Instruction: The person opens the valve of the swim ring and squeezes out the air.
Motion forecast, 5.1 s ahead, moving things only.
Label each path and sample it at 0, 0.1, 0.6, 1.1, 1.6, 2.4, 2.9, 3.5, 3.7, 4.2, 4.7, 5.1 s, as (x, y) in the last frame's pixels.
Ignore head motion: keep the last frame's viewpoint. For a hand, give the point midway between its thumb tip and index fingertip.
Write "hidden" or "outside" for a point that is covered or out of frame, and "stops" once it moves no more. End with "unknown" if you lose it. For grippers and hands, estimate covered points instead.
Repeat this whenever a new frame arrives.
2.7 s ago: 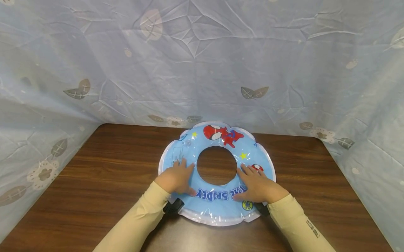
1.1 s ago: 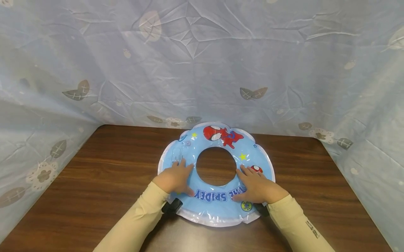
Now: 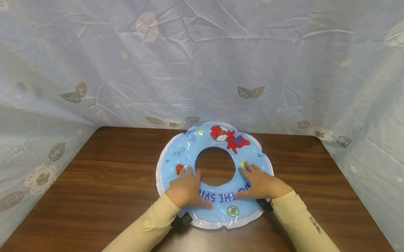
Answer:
left hand: (204, 187) (204, 187) (198, 184) (184, 167) (200, 186) (198, 183) (188, 175) (182, 169) (188, 174) (188, 174) (189, 174) (193, 184)
right hand: (235, 182) (235, 183) (234, 188) (226, 187) (236, 177) (236, 182) (234, 187) (237, 171) (239, 171) (240, 178) (240, 179) (234, 183)

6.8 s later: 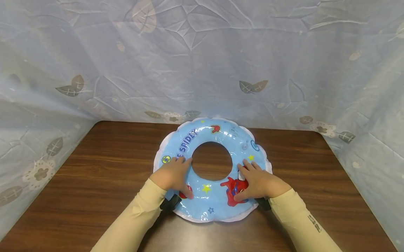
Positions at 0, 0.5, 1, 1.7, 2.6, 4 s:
left hand: (192, 177) (189, 173) (189, 173) (190, 173) (189, 173) (199, 188)

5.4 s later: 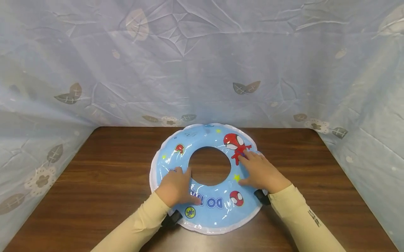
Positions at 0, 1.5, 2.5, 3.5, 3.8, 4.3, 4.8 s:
left hand: (195, 185) (187, 160) (188, 175) (189, 176) (189, 178) (191, 183) (194, 170)
right hand: (238, 171) (236, 180) (235, 180) (235, 180) (233, 179) (232, 179) (234, 168)

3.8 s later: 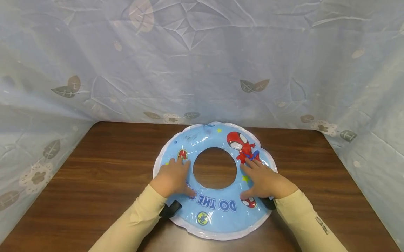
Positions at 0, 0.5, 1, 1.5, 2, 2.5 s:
left hand: (192, 179) (194, 184) (197, 171) (213, 149) (210, 150) unknown
right hand: (238, 181) (237, 180) (239, 170) (222, 150) (224, 152) unknown

